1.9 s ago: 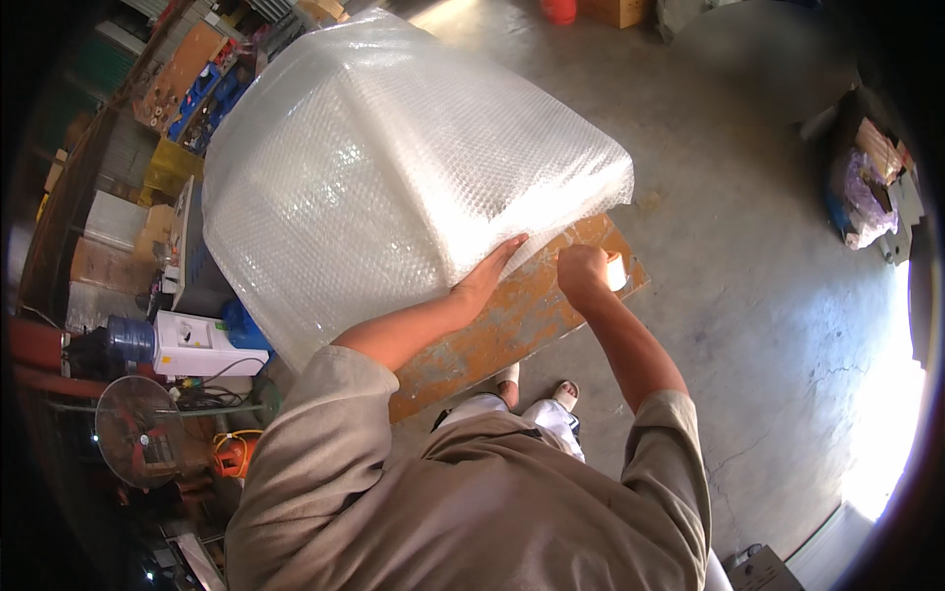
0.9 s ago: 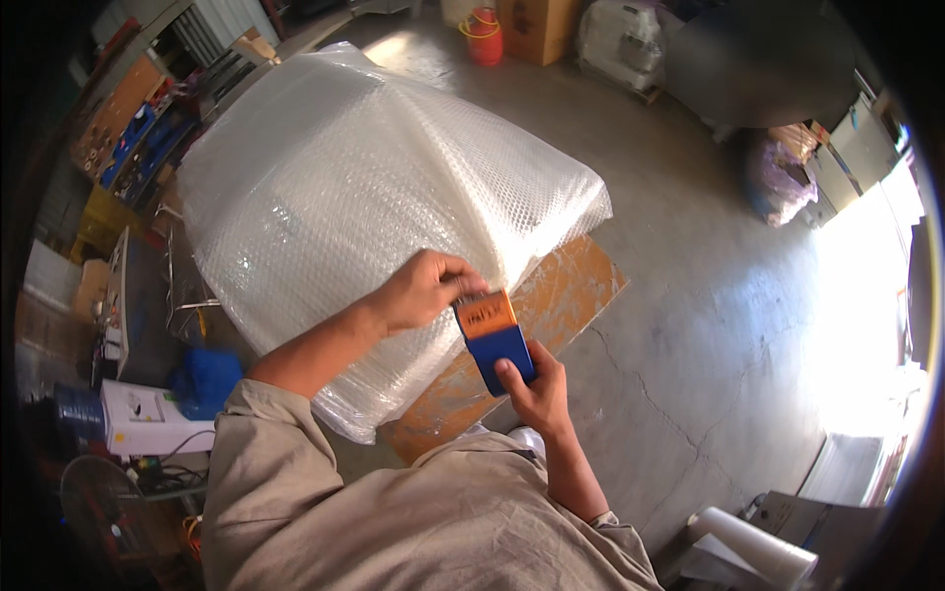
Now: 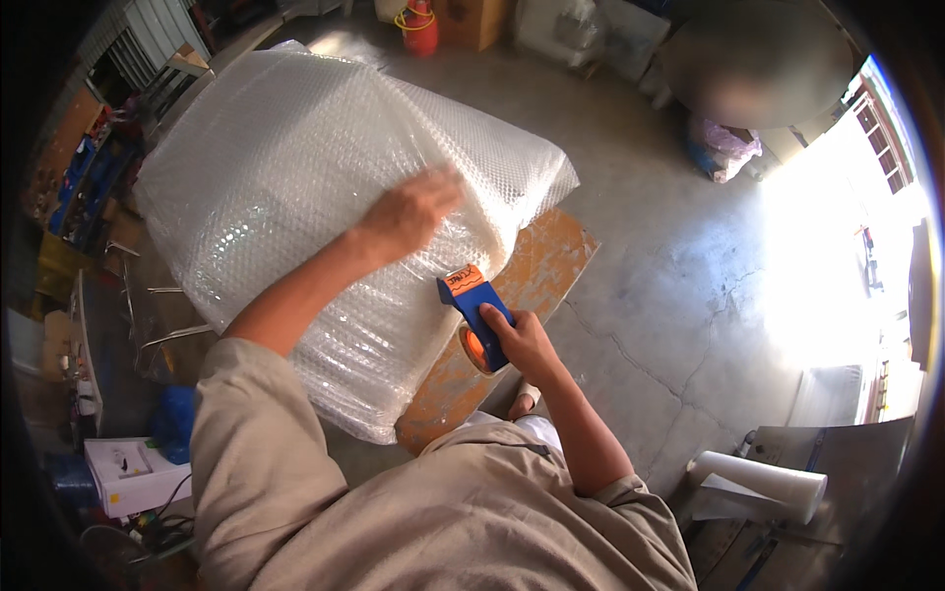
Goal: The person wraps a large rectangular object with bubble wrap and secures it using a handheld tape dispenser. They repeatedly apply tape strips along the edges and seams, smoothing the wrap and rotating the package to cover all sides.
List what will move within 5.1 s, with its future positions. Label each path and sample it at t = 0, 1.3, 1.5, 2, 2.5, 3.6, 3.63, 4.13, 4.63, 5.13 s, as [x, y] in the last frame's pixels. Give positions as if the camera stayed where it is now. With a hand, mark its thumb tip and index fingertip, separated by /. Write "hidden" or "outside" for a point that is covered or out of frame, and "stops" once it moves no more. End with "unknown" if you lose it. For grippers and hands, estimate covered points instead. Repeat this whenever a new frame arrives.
blue and orange tape dispenser: [477, 315] [558, 336] [568, 305] [576, 291] [611, 262] [554, 203] [553, 204] [545, 215] [561, 232] [595, 237]
bubble wrap sheet: [340, 229] [370, 208] [407, 189] [430, 179] [417, 185] [427, 159] [435, 152] [459, 131] [438, 136] [495, 114]
left hand: [445, 220]/[461, 195] [492, 293]/[504, 245] [552, 276]/[540, 239] [540, 230]/[520, 248] [552, 197]/[544, 212] [530, 235]/[532, 243] [539, 233]/[539, 241] [552, 217]/[551, 203] [537, 213]/[529, 208] [597, 202]/[586, 201]
right hand: [485, 305]/[488, 335] [571, 328]/[561, 351] [578, 307]/[562, 316] [584, 294]/[573, 304] [619, 263]/[610, 272] [563, 206]/[555, 206] [562, 208]/[555, 207] [552, 219]/[545, 217] [564, 225]/[568, 244] [604, 229]/[598, 245]

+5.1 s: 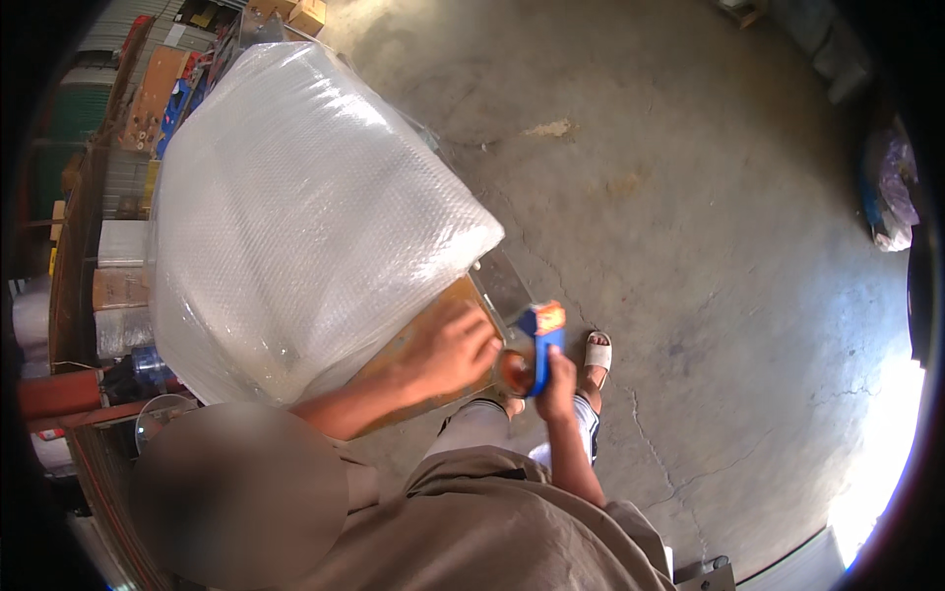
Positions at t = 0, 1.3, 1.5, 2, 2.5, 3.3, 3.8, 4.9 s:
blue and orange tape dispenser: [537, 349] [422, 377] [409, 403] [382, 349] [395, 406] [426, 331] [338, 436] [450, 422]
bubble wrap sheet: [303, 222] [290, 260] [288, 256] [291, 271] [295, 260] [286, 268] [281, 260] [269, 249]
left hand: [494, 341]/[483, 328] [397, 320]/[414, 296] [385, 331]/[401, 308] [349, 434]/[342, 417] [352, 382]/[359, 354] [335, 443]/[346, 425] [350, 419]/[341, 395] [368, 409]/[371, 385]
right hand: [557, 344]/[539, 360] [407, 351]/[427, 363] [401, 387]/[422, 395] [391, 347]/[380, 365] [380, 396]/[407, 390] [447, 315]/[424, 327] [346, 405]/[332, 426] [436, 409]/[458, 414]

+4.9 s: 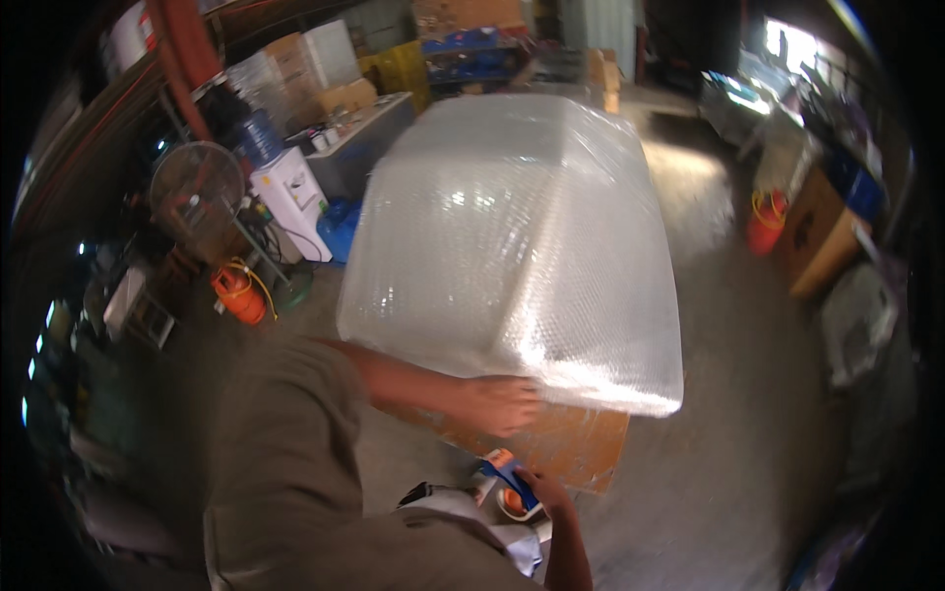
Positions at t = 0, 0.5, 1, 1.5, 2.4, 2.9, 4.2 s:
blue and orange tape dispenser: [508, 483] [586, 565] [430, 505] [314, 354] [325, 284] [323, 269] [365, 278]
left hand: [498, 425]/[515, 413] [423, 289]/[424, 245] [391, 285]/[380, 249] [270, 410]/[269, 422] [328, 258]/[335, 273] [321, 250]/[328, 257] [394, 255]/[393, 260]
right hand: [516, 467]/[513, 482] [597, 545]/[583, 551] [435, 501]/[434, 508] [312, 347]/[321, 364] [309, 282]/[318, 299] [316, 264]/[318, 277] [356, 271]/[358, 280]

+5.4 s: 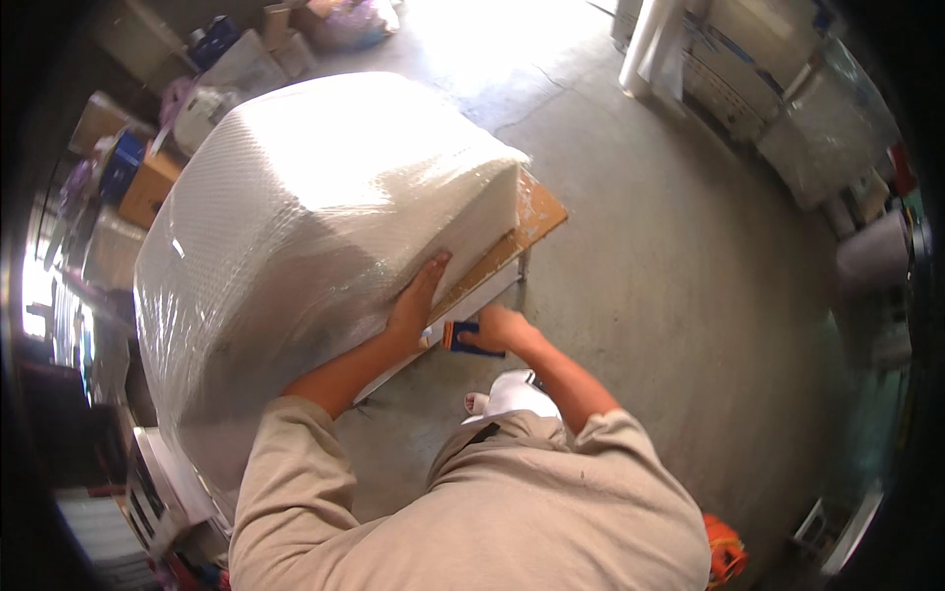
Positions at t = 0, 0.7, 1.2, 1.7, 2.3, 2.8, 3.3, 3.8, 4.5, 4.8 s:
blue and orange tape dispenser: [470, 338] [526, 392] [372, 462] [430, 422] [405, 503] [130, 360] [153, 312] stops
bubble wrap sheet: [317, 244] [289, 283] [265, 311] [239, 305] [184, 354] [232, 303] [138, 297] [136, 292] [141, 355] [179, 352]
left hand: [424, 301]/[445, 267] [481, 370]/[463, 356] [221, 484]/[227, 477] [215, 440]/[227, 440] [212, 443]/[219, 440] [170, 337]/[188, 338] [172, 349]/[184, 349] [175, 353]/[187, 361] [152, 341]/[164, 355] [178, 332]/[191, 344]
right hand: [462, 339]/[488, 334] [521, 388]/[533, 395] [360, 464]/[386, 455] [420, 416]/[435, 425] [408, 508]/[424, 507] [140, 379]/[148, 381] [188, 411]/[199, 439] [255, 485]/[274, 505] [212, 469]/[231, 474] [231, 455]/[240, 467]

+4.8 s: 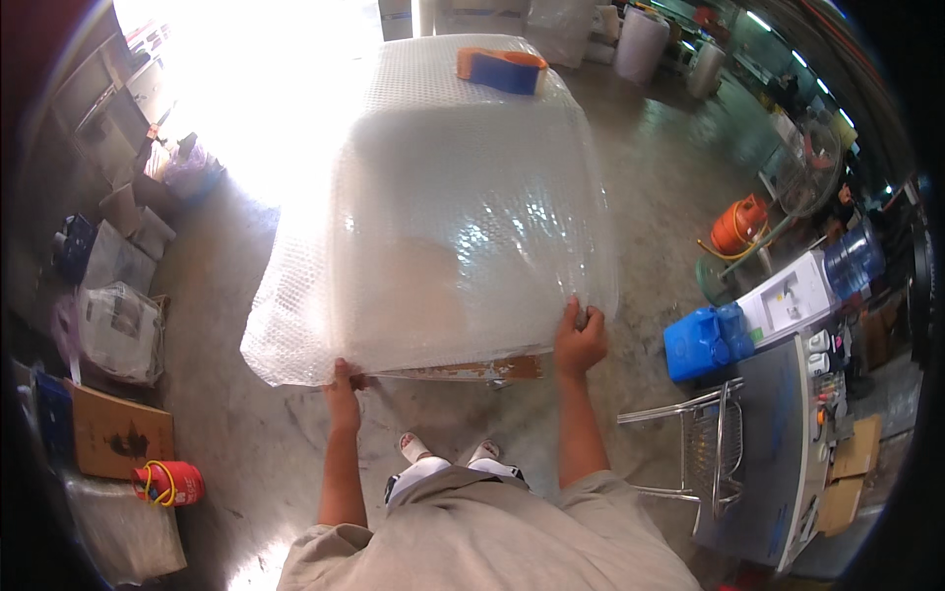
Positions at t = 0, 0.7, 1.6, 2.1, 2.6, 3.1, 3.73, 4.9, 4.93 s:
blue and orange tape dispenser: [499, 71] [499, 71] [569, 169] [558, 345] [529, 374] [523, 382] [545, 446] [473, 375] [473, 379]
bubble wrap sheet: [443, 222] [450, 199] [440, 209] [454, 226] [452, 230] [459, 233] [446, 242] stops
left hand: [335, 359]/[357, 376] [409, 337]/[388, 292] [407, 340]/[385, 295] [402, 329]/[382, 285] [397, 328]/[377, 285] [517, 376]/[551, 358] [493, 381]/[498, 365] [389, 346]/[408, 363] [381, 345]/[403, 362]
right hand: [571, 299]/[584, 308] [564, 327]/[579, 326] [568, 190]/[577, 194] [563, 343]/[553, 363] [534, 375]/[529, 384] [526, 374]/[522, 382] [549, 443]/[537, 449] [469, 380]/[472, 384] [469, 381]/[472, 386]

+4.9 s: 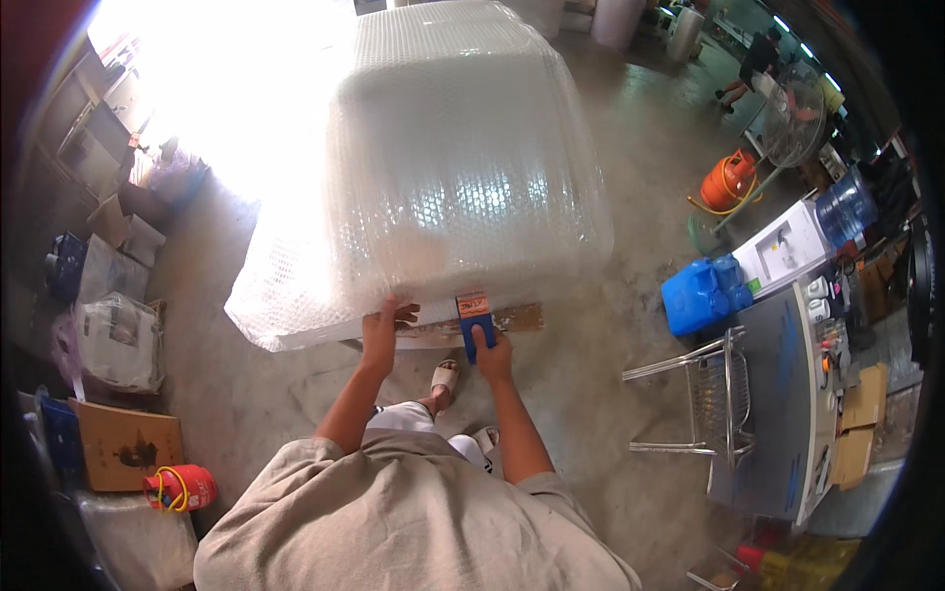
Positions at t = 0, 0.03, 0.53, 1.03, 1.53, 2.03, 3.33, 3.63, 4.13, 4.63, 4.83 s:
blue and orange tape dispenser: [475, 324] [476, 327] [487, 334] [388, 315] [408, 336] [413, 331] [441, 406] [482, 272] [426, 5] [413, 23] [413, 23]
bubble wrap sheet: [436, 185] [435, 189] [420, 184] [385, 194] [387, 196] [378, 197] [361, 192] [363, 178] [394, 195] [378, 195] [385, 197]
left hand: [388, 294]/[409, 312] [380, 294]/[404, 312] [362, 297]/[382, 308] [367, 317]/[381, 335] [369, 317]/[382, 322] [369, 310]/[384, 321] [329, 317]/[339, 309] [307, 319]/[334, 300] [324, 319]/[344, 304] [337, 316]/[360, 304] [346, 318]/[365, 302]
right hand: [473, 328]/[476, 334] [472, 329]/[476, 336] [484, 328]/[507, 344] [407, 323]/[411, 342] [413, 342]/[421, 346] [420, 337]/[424, 340] [451, 402]/[466, 421] [491, 281]/[508, 294] [421, 16]/[448, 2] [419, 271]/[384, 213] [427, 287]/[385, 231]

